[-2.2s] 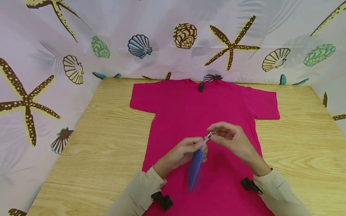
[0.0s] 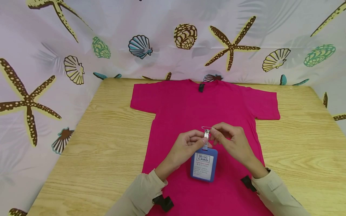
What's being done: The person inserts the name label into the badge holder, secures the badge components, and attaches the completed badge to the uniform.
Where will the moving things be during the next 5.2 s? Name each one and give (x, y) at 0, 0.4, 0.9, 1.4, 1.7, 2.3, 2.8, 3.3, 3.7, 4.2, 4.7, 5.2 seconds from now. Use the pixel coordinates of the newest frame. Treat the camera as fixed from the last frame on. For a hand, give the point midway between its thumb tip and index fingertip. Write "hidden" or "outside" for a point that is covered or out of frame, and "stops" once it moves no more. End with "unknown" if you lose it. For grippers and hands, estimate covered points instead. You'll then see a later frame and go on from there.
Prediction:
blue ID badge holder with metal clip and pin: (204, 163) (199, 158) (197, 160) (198, 161) (198, 161) (196, 164) (195, 165) (192, 167) (192, 168) (191, 169) (191, 170) (193, 172)
left hand: (195, 137) (192, 131) (190, 133) (191, 138) (191, 138) (191, 140) (190, 141) (187, 141) (185, 141) stops
right hand: (198, 131) (197, 131) (194, 135) (194, 136) (194, 136) (193, 137) (192, 139) (189, 140) stops

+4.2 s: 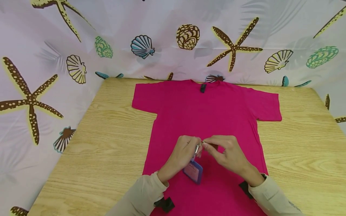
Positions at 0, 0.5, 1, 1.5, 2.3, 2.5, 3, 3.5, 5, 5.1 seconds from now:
blue ID badge holder with metal clip and pin: (192, 170) (192, 170) (195, 172) (195, 173) (203, 164) (211, 160) (219, 140) (221, 130) (221, 134) (222, 134)
left hand: (186, 143) (187, 141) (186, 142) (186, 141) (199, 137) (204, 132) (207, 111) (207, 102) (211, 108) (212, 108)
right hand: (190, 141) (190, 142) (190, 142) (190, 142) (200, 133) (205, 127) (219, 111) (218, 106) stops

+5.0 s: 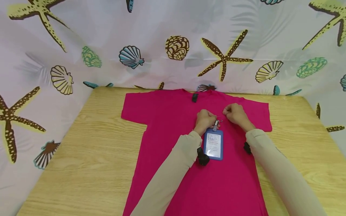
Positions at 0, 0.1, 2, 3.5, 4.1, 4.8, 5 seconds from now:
blue ID badge holder with metal clip and pin: (214, 143) (214, 143) (216, 140) (216, 138) (221, 139) stops
left hand: (203, 117) (204, 117) (205, 114) (205, 113) (212, 115) stops

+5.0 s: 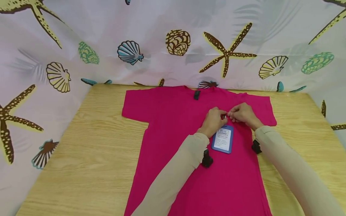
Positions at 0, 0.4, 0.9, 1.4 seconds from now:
left hand: (212, 115) (213, 115) (202, 113) unknown

